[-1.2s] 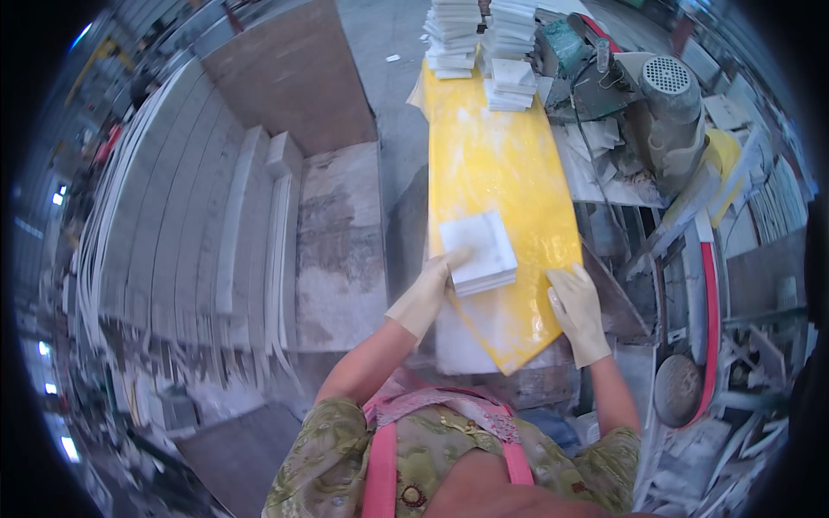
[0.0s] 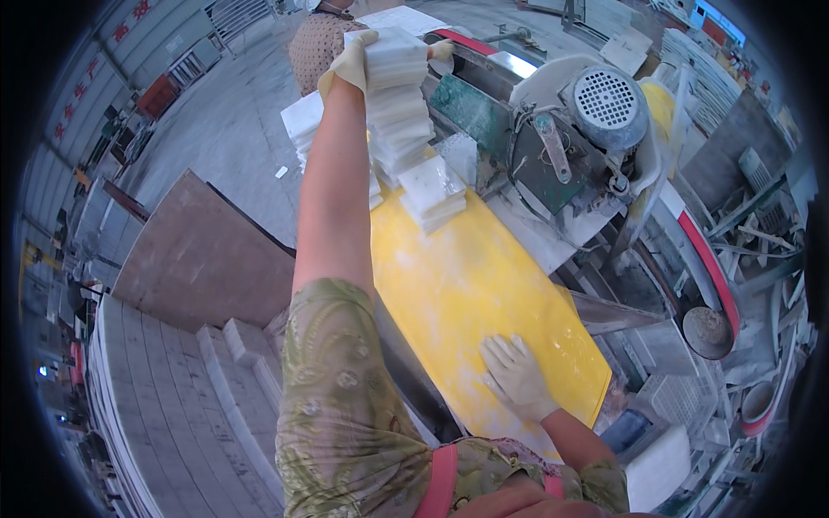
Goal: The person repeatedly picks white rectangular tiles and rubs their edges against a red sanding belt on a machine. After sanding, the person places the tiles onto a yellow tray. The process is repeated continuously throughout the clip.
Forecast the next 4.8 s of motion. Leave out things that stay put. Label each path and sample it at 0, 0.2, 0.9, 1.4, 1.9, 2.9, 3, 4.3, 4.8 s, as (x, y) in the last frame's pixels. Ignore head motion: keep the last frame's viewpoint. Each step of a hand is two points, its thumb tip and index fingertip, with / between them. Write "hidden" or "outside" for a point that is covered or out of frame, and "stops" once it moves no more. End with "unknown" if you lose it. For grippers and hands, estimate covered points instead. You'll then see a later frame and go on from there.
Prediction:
left hand: (374, 32)/(371, 44) (374, 42)/(364, 59) (363, 51)/(352, 53) (408, 79)/(392, 44) (400, 73)/(385, 41) (409, 83)/(378, 47) (410, 82)/(378, 46) (410, 65)/(364, 54) (391, 56)/(350, 60)

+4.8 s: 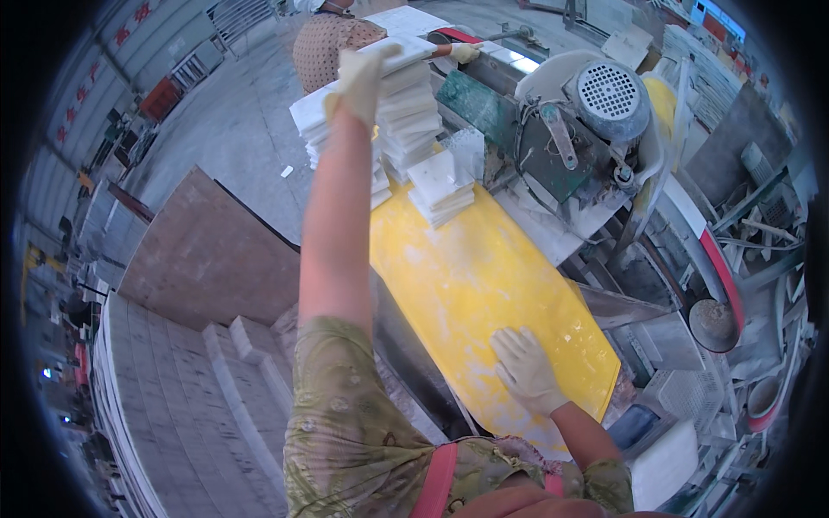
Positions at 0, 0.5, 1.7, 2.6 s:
left hand: (399, 51)/(357, 56) (397, 39)/(357, 56) (489, 312)/(491, 293) (521, 378)/(510, 379)
right hand: (500, 367)/(498, 341) (502, 368)/(499, 342) (502, 360)/(499, 335) (683, 367)/(682, 358)

